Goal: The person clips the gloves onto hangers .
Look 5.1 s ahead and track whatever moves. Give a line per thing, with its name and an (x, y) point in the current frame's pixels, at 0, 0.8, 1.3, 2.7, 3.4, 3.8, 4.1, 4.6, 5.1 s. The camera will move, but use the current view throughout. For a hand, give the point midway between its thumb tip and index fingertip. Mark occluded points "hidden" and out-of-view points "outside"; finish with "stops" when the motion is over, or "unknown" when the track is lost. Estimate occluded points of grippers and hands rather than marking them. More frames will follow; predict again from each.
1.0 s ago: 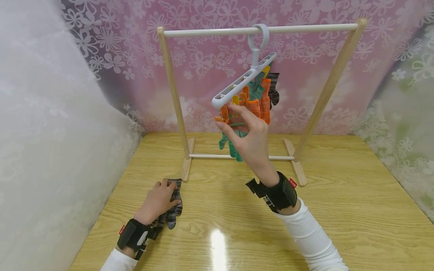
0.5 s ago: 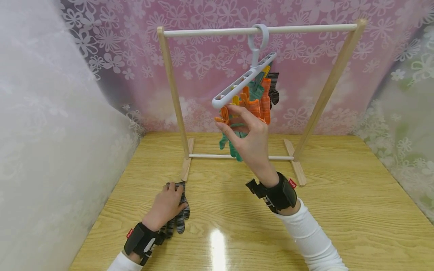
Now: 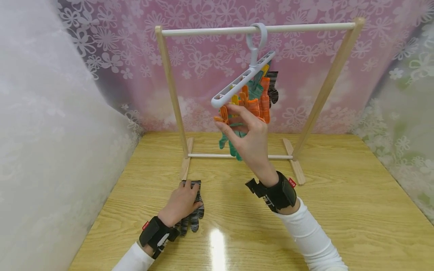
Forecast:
grey and black striped knit glove: (192, 207) (208, 204) (214, 195) (214, 191) (217, 192) (217, 188) (217, 187) (217, 177) (218, 173)
left hand: (202, 196) (219, 196) (224, 188) (220, 171) (219, 173) (220, 169) (222, 169) (221, 165) (222, 159)

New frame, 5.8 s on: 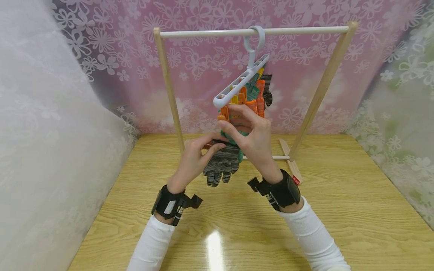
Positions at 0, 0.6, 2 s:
grey and black striped knit glove: (222, 162) (223, 155) (222, 149)
left hand: (228, 143) (224, 134) (220, 124)

